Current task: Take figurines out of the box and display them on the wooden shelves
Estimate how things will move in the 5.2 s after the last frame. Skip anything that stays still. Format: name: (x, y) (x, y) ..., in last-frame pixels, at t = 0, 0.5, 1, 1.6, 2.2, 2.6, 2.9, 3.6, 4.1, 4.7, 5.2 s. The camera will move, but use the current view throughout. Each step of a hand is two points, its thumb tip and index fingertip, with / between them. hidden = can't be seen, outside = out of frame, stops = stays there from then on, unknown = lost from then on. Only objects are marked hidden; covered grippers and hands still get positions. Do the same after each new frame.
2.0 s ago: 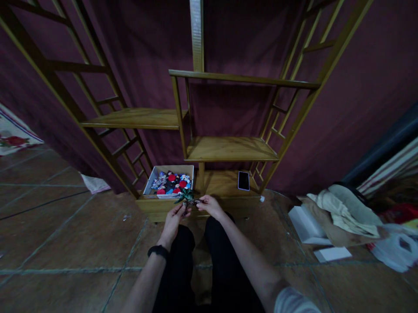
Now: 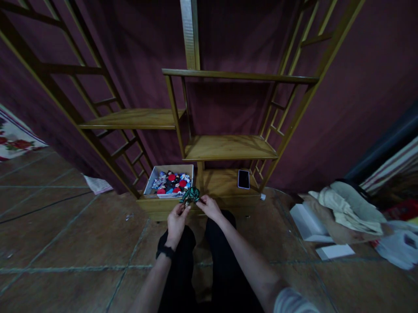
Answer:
green and brown figurine: (191, 197) (192, 199) (200, 202) (216, 203) (221, 176) (213, 172) (216, 176) (214, 178) (210, 175) stops
left hand: (191, 208)/(188, 204) (194, 211)/(189, 209) (202, 213)/(196, 211) (218, 211)/(215, 218) (219, 186)/(217, 190) (210, 184)/(207, 178) (214, 189)/(207, 189) (212, 188)/(209, 187) (205, 185)/(206, 185) (205, 188)/(205, 187) (207, 189)/(207, 185)
right hand: (198, 203)/(199, 204) (200, 205)/(201, 203) (208, 209)/(207, 207) (220, 211)/(218, 209) (227, 186)/(226, 186) (221, 185)/(221, 184) (219, 185)/(221, 184) (222, 190)/(224, 186) (222, 189)/(224, 183) (224, 190)/(224, 182) (224, 191)/(225, 184)

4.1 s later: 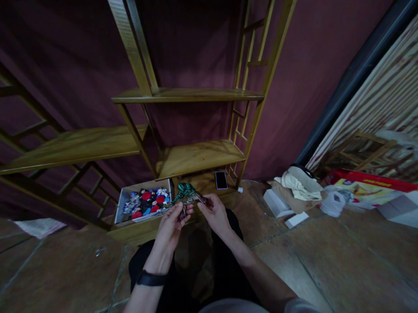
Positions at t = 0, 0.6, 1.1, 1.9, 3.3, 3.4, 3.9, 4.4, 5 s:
green and brown figurine: (187, 194) (187, 195) (188, 194) (195, 199) (194, 202) (194, 202) (188, 204) (193, 208) (203, 204)
left hand: (184, 206)/(186, 204) (184, 209)/(185, 206) (187, 210)/(186, 205) (183, 211)/(184, 204) (196, 215)/(185, 205) (196, 214)/(186, 204) (182, 208)/(189, 208) (187, 215)/(191, 209) (183, 212)/(193, 210)
right hand: (201, 205)/(202, 199) (202, 206)/(202, 198) (204, 207)/(203, 199) (204, 208)/(201, 206) (207, 210)/(204, 206) (206, 211)/(203, 207) (199, 218)/(193, 213) (198, 217)/(200, 199) (203, 208)/(205, 199)

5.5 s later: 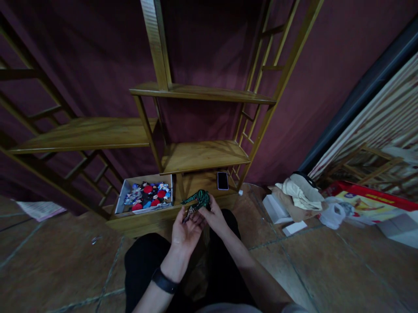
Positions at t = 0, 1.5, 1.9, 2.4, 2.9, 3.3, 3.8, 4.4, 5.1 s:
green and brown figurine: (199, 202) (195, 197) (194, 193) (197, 182) (201, 164) (209, 143) (219, 101) (226, 108) (222, 152)
left hand: (187, 208)/(195, 209) (184, 206)/(187, 206) (185, 202)/(188, 202) (186, 191)/(192, 189) (194, 177)/(195, 172) (204, 158)/(200, 148) (213, 119)/(210, 110) (220, 125)/(219, 122) (206, 170)/(208, 159)
right hand: (200, 207)/(202, 196) (206, 204)/(204, 196) (203, 205)/(204, 192) (204, 196)/(204, 184) (207, 181)/(203, 168) (213, 162)/(209, 150) (234, 130)/(235, 115) (239, 133)/(242, 126) (216, 162)/(214, 155)

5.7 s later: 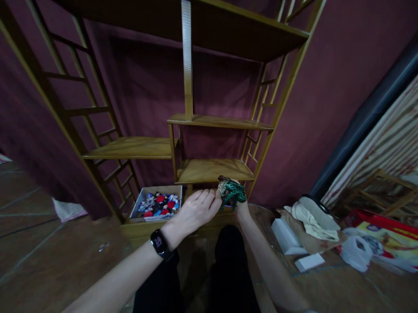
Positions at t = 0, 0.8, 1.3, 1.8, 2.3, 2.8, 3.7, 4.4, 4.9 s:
green and brown figurine: (230, 191) (232, 196) (224, 187) (218, 181) (221, 188) (221, 189) (216, 180) (228, 153) (244, 107)
left hand: (212, 202)/(220, 195) (216, 203)/(223, 198) (216, 198)/(213, 197) (217, 191)/(215, 191) (219, 199)/(217, 203) (218, 204)/(218, 204) (213, 192)/(211, 192) (226, 165)/(220, 160) (238, 121)/(232, 117)
right hand: (229, 190)/(226, 184) (232, 199)/(231, 191) (229, 199)/(230, 194) (227, 198)/(228, 191) (224, 196)/(225, 190) (225, 198)/(224, 189) (226, 196)/(228, 186) (237, 167)/(238, 163) (249, 124)/(252, 122)

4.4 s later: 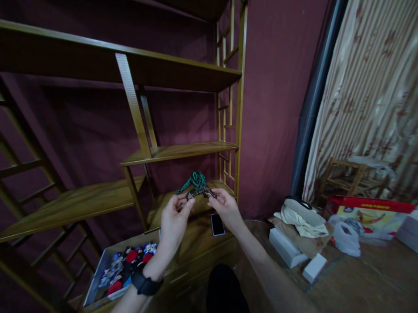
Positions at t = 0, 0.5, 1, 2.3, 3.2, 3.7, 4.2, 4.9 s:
green and brown figurine: (198, 185) (203, 137) (202, 129) hidden (205, 133) stops
left hand: (197, 201)/(190, 196) (201, 151)/(195, 147) (201, 139)/(197, 136) unknown
right hand: (210, 199)/(211, 193) (212, 151)/(215, 148) (210, 140)/(212, 137) unknown

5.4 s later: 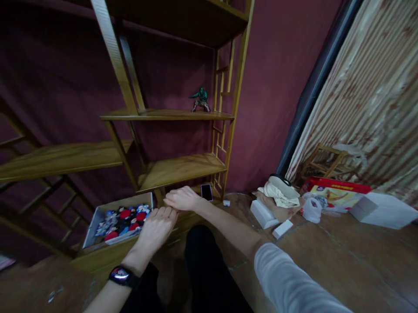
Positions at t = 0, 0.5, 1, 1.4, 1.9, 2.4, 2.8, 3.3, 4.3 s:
white and purple figurine: hidden hidden hidden hidden hidden (113, 217) (117, 213) (118, 209) (116, 214)
left hand: (175, 217)/(174, 219) (148, 246)/(151, 246) (131, 229)/(133, 230) (107, 223)/(107, 225) (103, 225)/(99, 229) (104, 229)/(106, 229) (115, 222)/(116, 223) (117, 216)/(117, 219) (124, 218)/(123, 222)
right hand: (166, 202)/(171, 202) (166, 231)/(164, 237) (153, 230)/(152, 236) (137, 221)/(135, 224) (129, 220)/(125, 223) (128, 221)/(125, 221) (126, 216)/(124, 219) (126, 214)/(124, 214) (133, 213)/(126, 211)

